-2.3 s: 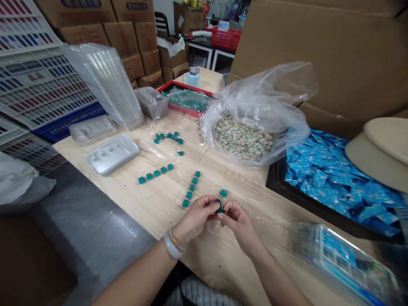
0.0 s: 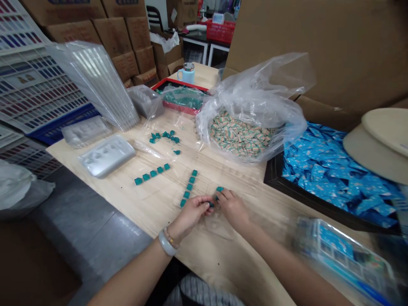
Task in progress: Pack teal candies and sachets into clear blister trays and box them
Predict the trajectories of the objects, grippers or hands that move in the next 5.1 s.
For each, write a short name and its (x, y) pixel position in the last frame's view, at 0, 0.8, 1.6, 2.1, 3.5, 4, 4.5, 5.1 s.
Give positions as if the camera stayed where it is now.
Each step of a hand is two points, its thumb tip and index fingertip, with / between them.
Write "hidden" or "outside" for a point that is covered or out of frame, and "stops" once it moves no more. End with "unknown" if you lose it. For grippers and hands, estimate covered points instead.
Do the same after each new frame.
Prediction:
teal square candy: (211, 205) (215, 211) (221, 211) (217, 206) stops
teal square candy: hidden hidden hidden hidden (191, 152) (213, 208) (217, 214) (213, 217)
left hand: (212, 204)/(214, 200) (216, 205)/(221, 213) (216, 217)/(220, 217) (211, 220)/(217, 216) (186, 155)/(188, 150) (214, 209)/(210, 213) (209, 216)/(209, 217) (206, 222)/(216, 218)
right hand: (221, 201)/(214, 198) (220, 212)/(218, 220) (224, 215)/(222, 213) (221, 212)/(214, 208) (189, 155)/(186, 150) (214, 214)/(209, 204) (219, 222)/(217, 222) (220, 225)/(213, 220)

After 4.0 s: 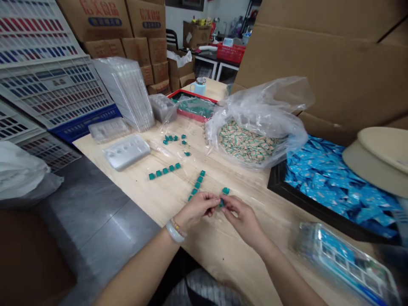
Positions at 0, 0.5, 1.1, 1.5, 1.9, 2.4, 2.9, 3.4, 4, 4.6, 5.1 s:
teal square candy: (221, 203) (223, 212) (220, 214) (222, 214) (222, 212) (220, 212) (218, 212) stops
teal square candy: hidden hidden hidden hidden hidden (220, 208) (223, 213) (227, 221) (213, 221) stops
teal square candy: hidden hidden hidden hidden hidden hidden hidden hidden hidden (185, 136) (219, 169)
teal square candy: hidden hidden hidden hidden hidden hidden hidden hidden hidden (168, 130) (210, 164)
left hand: (224, 200)/(219, 205) (217, 208)/(217, 210) (214, 215)/(224, 213) (222, 216)/(223, 217) (220, 215)/(224, 213) (225, 212)/(228, 202) (226, 215)/(230, 211) (213, 218)/(217, 214) (173, 144)/(174, 145) (172, 133)/(174, 130) (218, 166)/(219, 165)
right hand: (223, 206)/(219, 197) (226, 216)/(224, 217) (226, 220)/(220, 215) (228, 221)/(222, 216) (228, 217)/(223, 220) (226, 215)/(221, 209) (228, 212)/(225, 213) (227, 223)/(223, 222) (216, 208)/(211, 198) (184, 135)/(182, 135) (220, 165)/(219, 166)

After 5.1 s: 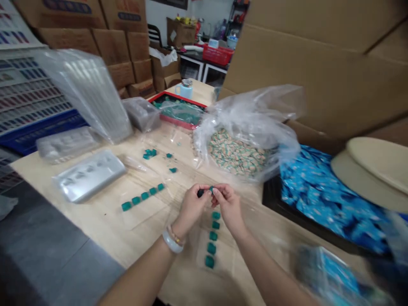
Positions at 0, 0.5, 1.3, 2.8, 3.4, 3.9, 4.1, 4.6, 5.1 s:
teal square candy: (211, 189) (257, 220) (235, 231) stops
teal square candy: (200, 193) (221, 232) (242, 257) (262, 261) (246, 240) (243, 238) stops
teal square candy: (169, 156) (169, 156) (169, 156) (169, 156) (169, 156) (184, 163) (197, 183) (231, 248) (254, 244)
left hand: (210, 193)/(211, 190) (240, 241)/(235, 230) (255, 266)/(251, 255) (270, 261)/(274, 269) (231, 233)/(234, 227) (184, 164)/(187, 164) (200, 186)/(206, 185) (238, 253)/(235, 259) (196, 199)/(192, 207)
right hand: (213, 191)/(212, 191) (267, 222)/(262, 220) (253, 264)/(248, 257) (277, 273)/(269, 261) (250, 245)/(248, 234) (206, 180)/(203, 174) (200, 185)/(201, 184) (246, 256)/(242, 254) (255, 249)/(252, 245)

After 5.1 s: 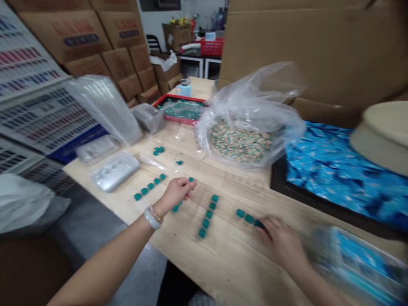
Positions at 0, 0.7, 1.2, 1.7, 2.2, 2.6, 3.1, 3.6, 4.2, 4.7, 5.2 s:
teal square candy: hidden hidden (152, 148) (178, 154) (270, 212) (273, 225) (264, 213) stops
teal square candy: hidden hidden hidden (176, 161) (176, 161) (176, 161) (176, 161) (180, 165) (198, 162) (194, 158) (191, 158)
teal square candy: hidden hidden hidden hidden (172, 156) (172, 156) (172, 156) (169, 156) (181, 158) hidden hidden
left hand: (195, 182)/(192, 190) (167, 146)/(169, 144) (157, 147)/(158, 143) (191, 154)/(192, 159) (236, 175)/(226, 187) (239, 200)/(235, 207) (209, 176)/(212, 178) (170, 157)/(169, 157) (183, 157)/(184, 154) (188, 155)/(187, 159) unknown
right hand: (257, 226)/(255, 223) (193, 160)/(190, 155) (170, 150)/(168, 151) (189, 159)/(193, 156) (274, 219)/(270, 214) (272, 227)/(263, 223) (273, 222)/(269, 213) (177, 164)/(175, 163) (191, 162)/(193, 159) (185, 158)/(190, 155) (184, 156)/(183, 152)

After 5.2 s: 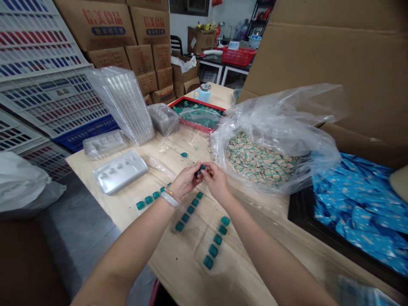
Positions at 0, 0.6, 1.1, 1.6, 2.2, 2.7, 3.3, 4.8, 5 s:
teal square candy: (203, 168) (203, 168) (206, 168) (202, 170) (215, 184) (296, 271) hidden hidden hidden
right hand: (202, 170)/(201, 164) (206, 170)/(203, 168) (208, 169)/(206, 169) (207, 173)/(202, 169) (223, 190)/(220, 183) (312, 282)/(299, 273) (231, 198)/(225, 186) (214, 180)/(207, 177) (218, 188)/(213, 181)

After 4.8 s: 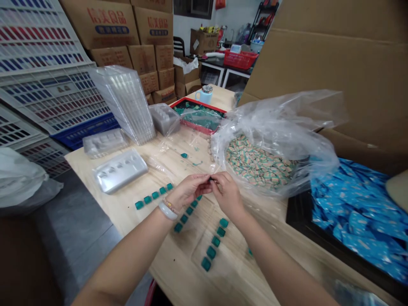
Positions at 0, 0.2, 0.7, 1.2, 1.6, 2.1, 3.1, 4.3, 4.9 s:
teal square candy: (210, 179) (215, 185) (228, 190) (240, 194) (248, 197) (249, 198) (252, 193) (245, 205) (244, 204)
left hand: (210, 177)/(212, 178) (214, 184)/(217, 185) (229, 188)/(228, 190) (251, 202)/(249, 201) (244, 199)/(247, 199) (241, 197)/(247, 198) unknown
right hand: (214, 182)/(207, 178) (218, 189)/(213, 182) (254, 204)/(250, 200) (259, 203)/(251, 199) (252, 202)/(246, 196) (252, 200)/(247, 195) (255, 199)/(250, 193) (247, 207)/(241, 205) (246, 208)/(244, 208)

